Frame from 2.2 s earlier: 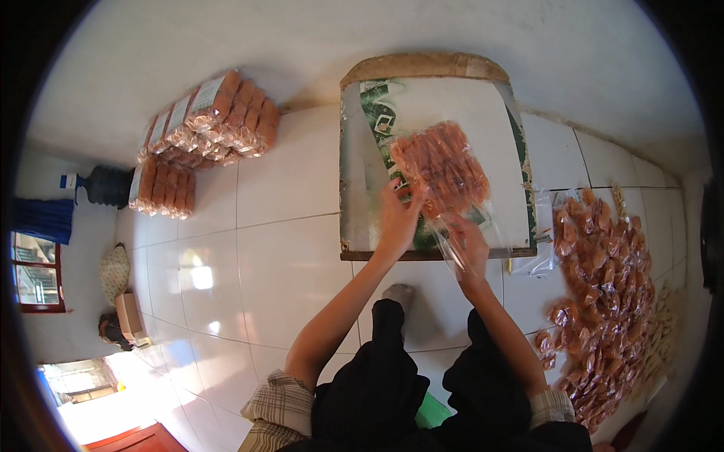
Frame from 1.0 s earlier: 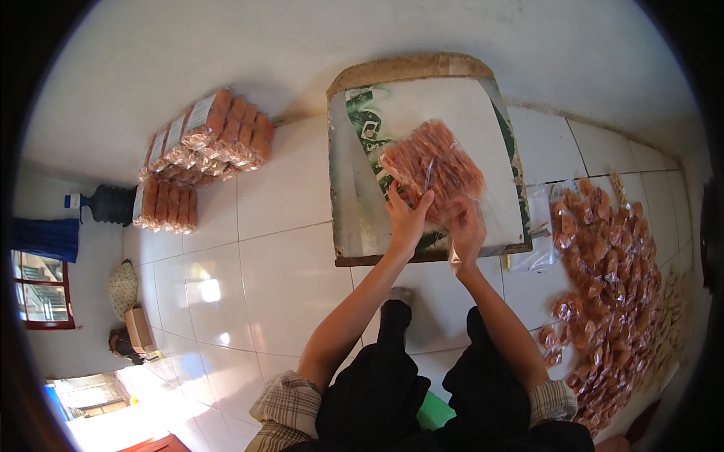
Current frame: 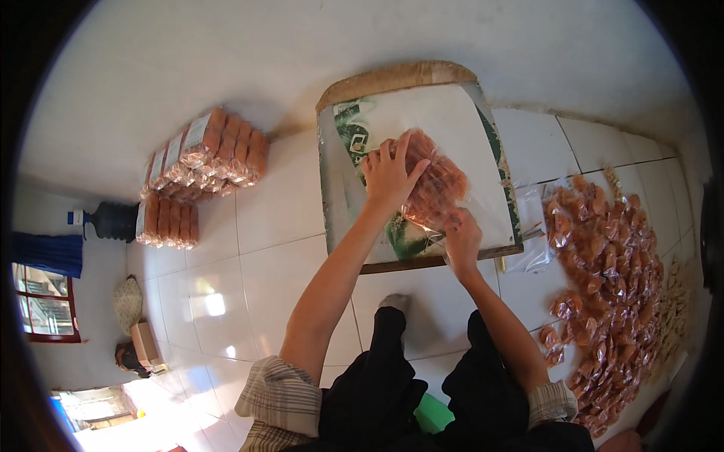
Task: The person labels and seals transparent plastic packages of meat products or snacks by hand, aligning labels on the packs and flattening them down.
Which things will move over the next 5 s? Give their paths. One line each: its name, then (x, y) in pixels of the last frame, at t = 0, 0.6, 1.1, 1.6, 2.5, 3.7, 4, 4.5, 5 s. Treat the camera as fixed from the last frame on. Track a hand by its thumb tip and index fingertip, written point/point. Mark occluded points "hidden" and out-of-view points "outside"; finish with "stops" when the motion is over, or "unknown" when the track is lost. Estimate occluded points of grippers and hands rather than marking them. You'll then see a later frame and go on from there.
large clear bag of orange snack packets: (425, 181) (426, 181) (427, 182) (428, 181) (430, 182) (411, 178) (409, 177) (414, 182) (414, 182)
left hand: (426, 163)/(408, 132) (439, 171)/(414, 130) (441, 174)/(419, 132) (439, 171)/(412, 128) (441, 171)/(418, 133) (457, 186)/(446, 153) (447, 188)/(442, 157) (533, 275)/(536, 268) (538, 250)/(545, 236)
right hand: (446, 218)/(450, 213) (462, 210)/(465, 203) (460, 221)/(472, 210) (445, 232)/(451, 222) (442, 235)/(441, 228) (455, 196)/(455, 191) (481, 240)/(478, 231) (567, 285)/(560, 279) (546, 256)/(551, 247)

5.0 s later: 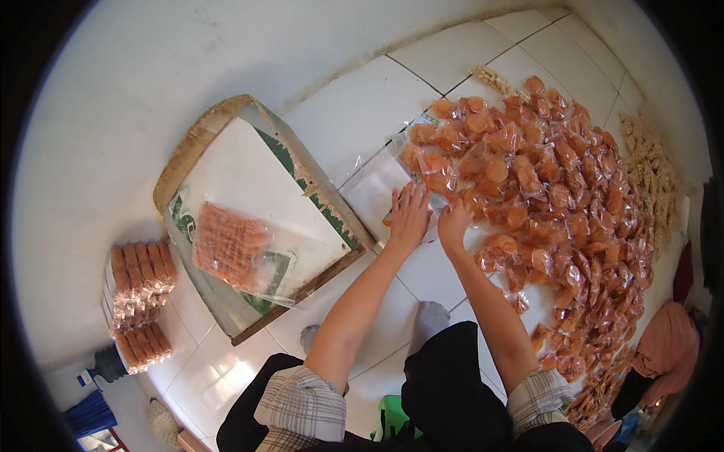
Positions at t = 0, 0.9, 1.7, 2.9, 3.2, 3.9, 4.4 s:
white and green paper label: hidden (443, 169) (433, 177) (437, 150) (421, 145) (374, 255) (348, 247)
left hand: (426, 209)/(425, 191) (410, 177)/(400, 157) (422, 179)/(411, 158) (432, 150)/(426, 146) (409, 149)/(394, 134) (221, 264)/(221, 255) (243, 275)/(239, 264)
right hand: (445, 207)/(446, 194) (459, 185)/(459, 164) (432, 183)/(436, 153) (439, 156)/(442, 146) (445, 131)/(446, 128) (382, 261)/(379, 252) (359, 250)/(354, 240)

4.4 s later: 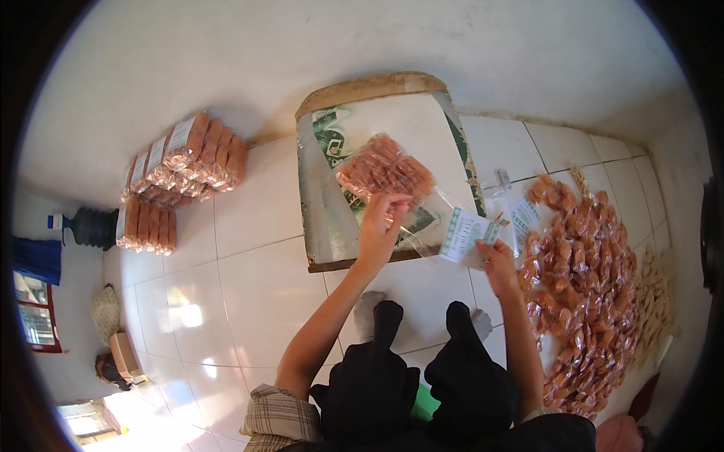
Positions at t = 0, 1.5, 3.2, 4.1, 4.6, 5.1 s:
white and green paper label: (468, 238) (453, 239) (421, 202) (410, 198) stops
left hand: (407, 208)/(408, 198) (389, 169)/(385, 153) (388, 168)/(366, 145) (397, 167)/(361, 146) (400, 168)/(362, 146) (395, 174)/(368, 142)
right hand: (482, 242)/(479, 235) (462, 252)/(460, 247) (445, 241)/(441, 220) (431, 218)/(415, 200) (437, 217)/(419, 200) (433, 212)/(415, 194)

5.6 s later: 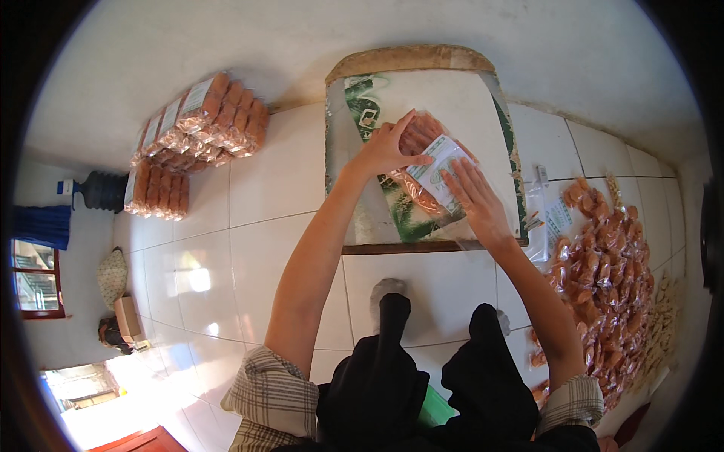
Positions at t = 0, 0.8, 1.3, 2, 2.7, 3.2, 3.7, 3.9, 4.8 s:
large clear bag of orange snack packets: (429, 165) (431, 167) (427, 166) (444, 173) (444, 173) (430, 171) (434, 168) (451, 173) (430, 213)
white and green paper label: (440, 171) (437, 168) (439, 169) (443, 169) (443, 169) (443, 169) (425, 156) hidden hidden
small packet of orange snacks: hidden hidden hidden (537, 283) (580, 258) (479, 239) (460, 194) (464, 173) (433, 202)
left hand: (430, 162)/(415, 115) (435, 161)/(414, 116) (429, 159)/(409, 110) (529, 290)/(531, 265) (557, 269)/(579, 268) (467, 272)/(442, 247) (430, 224)/(424, 215) (394, 167)/(379, 150) (416, 224)/(390, 181)
right hand: (464, 196)/(446, 171) (456, 210)/(439, 179) (479, 231)/(466, 200) (539, 295)/(553, 286) (587, 261)/(585, 244) (494, 246)/(492, 235) (478, 194)/(480, 175) (483, 178)/(482, 161) (429, 200)/(438, 195)

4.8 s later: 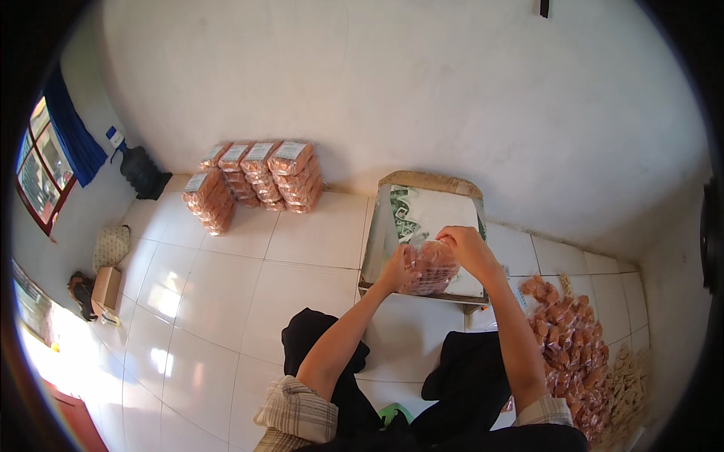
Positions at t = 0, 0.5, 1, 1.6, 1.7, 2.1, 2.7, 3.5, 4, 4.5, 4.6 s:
left hand: (417, 277)/(407, 248) (414, 281)/(408, 252) (419, 279)/(412, 251) (418, 280)/(414, 243) (418, 282)/(418, 246) (420, 278)/(424, 252) (427, 277)/(423, 268) (441, 247)/(441, 243) (418, 263)/(414, 249) (431, 270)/(431, 255) (430, 267)/(422, 251)
right hand: (437, 241)/(440, 243) (435, 252)/(434, 246) (441, 251)/(439, 249) (433, 288)/(452, 244) (435, 285)/(453, 243) (439, 277)/(449, 243) (437, 279)/(436, 257) (448, 254)/(447, 246) (437, 260)/(437, 251) stops

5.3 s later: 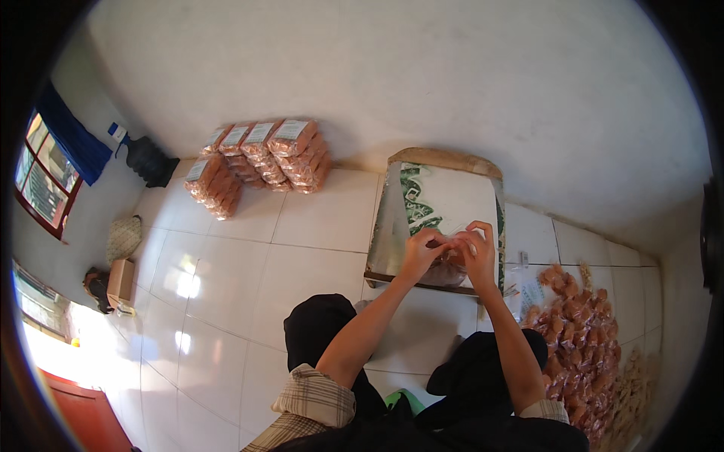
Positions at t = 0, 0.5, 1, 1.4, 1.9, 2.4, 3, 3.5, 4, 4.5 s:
left hand: (451, 246)/(446, 242) (446, 242)/(442, 237) (448, 244)/(445, 239) (446, 240)/(442, 230) (446, 243)/(443, 230) (446, 244)/(443, 237) (445, 239)/(440, 233) (442, 241)/(441, 233) (443, 240)/(436, 229) (443, 253)/(434, 242)
right hand: (462, 239)/(461, 235) (457, 244)/(467, 236) (471, 242)/(482, 228) (454, 247)/(467, 235) (462, 241)/(465, 237) (457, 241)/(461, 226) (460, 249)/(473, 235) (458, 245)/(464, 236) (452, 235)/(456, 231) (455, 241)/(455, 235)

